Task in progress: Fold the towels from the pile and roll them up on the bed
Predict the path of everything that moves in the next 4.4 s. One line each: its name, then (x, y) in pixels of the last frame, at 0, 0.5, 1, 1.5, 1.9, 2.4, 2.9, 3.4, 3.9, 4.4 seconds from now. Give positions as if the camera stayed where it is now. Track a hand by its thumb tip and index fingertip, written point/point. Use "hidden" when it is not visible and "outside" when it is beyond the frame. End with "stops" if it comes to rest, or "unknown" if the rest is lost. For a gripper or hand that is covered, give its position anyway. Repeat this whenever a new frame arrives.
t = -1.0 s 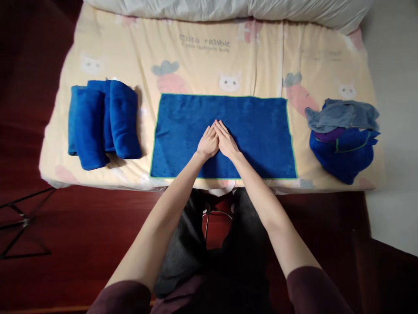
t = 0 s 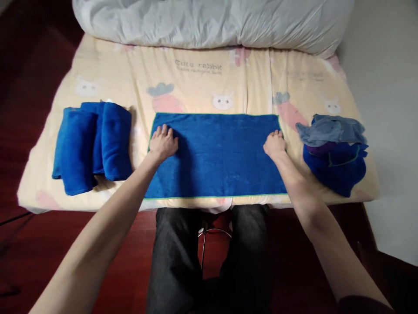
blue towel with green trim: (217, 154) (217, 154) (217, 154) (217, 154) (217, 154) (217, 154) (217, 154) (223, 154) (224, 153) (226, 157)
left hand: (180, 138)/(175, 127) (204, 131)/(200, 120) (178, 121)/(171, 110) (165, 191)/(160, 175) (175, 243)/(166, 224) (179, 236)/(173, 219) (214, 150)/(215, 144) (221, 117)/(221, 112) (226, 112)/(223, 108) (224, 97)/(221, 95)
right hand: (262, 137)/(266, 129) (229, 132)/(228, 121) (269, 122)/(272, 114) (281, 170)/(281, 157) (279, 206)/(277, 193) (220, 205)/(222, 200) (221, 197)/(219, 196) (225, 189)/(221, 194) (225, 197)/(222, 197) (234, 206)/(228, 208)

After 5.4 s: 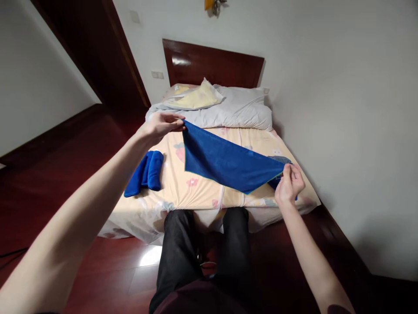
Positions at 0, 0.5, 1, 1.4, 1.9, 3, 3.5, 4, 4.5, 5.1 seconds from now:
blue towel with green trim: (229, 162) (219, 175) (209, 194) (206, 159) (204, 170) (205, 177) (206, 179) (206, 183) stops
left hand: (187, 122)/(184, 121) (164, 152)/(162, 146) unknown
right hand: (287, 165)/(287, 165) (279, 169)/(284, 162) (265, 173)/(268, 168) (245, 145)/(249, 142) (235, 182)/(237, 181) (234, 193)/(241, 192) (233, 194)/(241, 194) (232, 191)/(241, 190) (227, 171)/(235, 170) (226, 166)/(232, 163)

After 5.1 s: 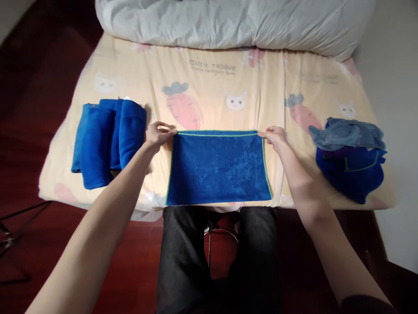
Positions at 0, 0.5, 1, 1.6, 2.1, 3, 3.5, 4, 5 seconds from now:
left hand: (180, 133)/(170, 128) (176, 127)/(169, 124) (182, 129)/(180, 127) (206, 143)/(201, 130) (208, 178)/(204, 161) (175, 197)/(174, 186) (171, 195)/(173, 181) (172, 195)/(175, 183) (167, 205)/(177, 196)
right hand: (254, 135)/(266, 131) (254, 129)/(263, 126) (253, 131)/(256, 128) (236, 143)/(241, 128) (228, 172)/(232, 156) (269, 200)/(265, 190) (268, 196)/(261, 187) (268, 195)/(263, 188) (271, 202)/(261, 194)

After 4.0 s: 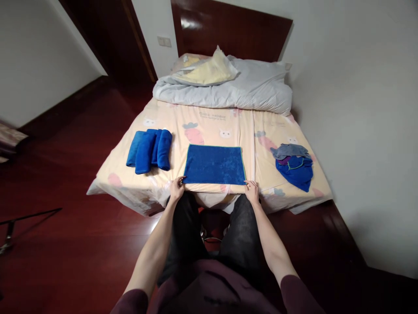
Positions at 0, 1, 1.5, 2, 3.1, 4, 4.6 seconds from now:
left hand: (183, 184)/(186, 177) (180, 190)/(187, 184) (181, 181)/(181, 186) (181, 182)/(181, 186) (182, 183)/(185, 181) (182, 186)/(187, 181) (181, 183)/(182, 180)

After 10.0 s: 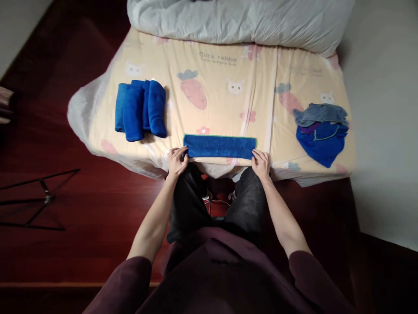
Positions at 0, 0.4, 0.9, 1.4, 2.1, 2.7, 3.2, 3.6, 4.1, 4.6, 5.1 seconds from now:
blue towel with green trim: (219, 147) (219, 146) (219, 148) (219, 152) (220, 153) (220, 152) (220, 151) (219, 149) (212, 122) (182, 106) (121, 95)
left hand: (187, 155)/(189, 149) (184, 157)/(188, 148) (181, 156)/(185, 149) (182, 148)/(181, 147) (184, 146)/(184, 147) (199, 159)/(197, 162) (199, 143)/(199, 150) (190, 131)/(189, 131) (206, 120)/(195, 105) (204, 142)/(196, 132) (160, 134)/(158, 132)
right hand: (253, 158)/(250, 151) (255, 158)/(250, 151) (257, 157)/(253, 152) (257, 153)/(257, 152) (256, 153)/(255, 154) (256, 152)/(253, 148) (232, 158)/(231, 147) (229, 157)/(228, 142) (207, 121)/(210, 108) (151, 77)/(167, 68) (62, 69)/(84, 58)

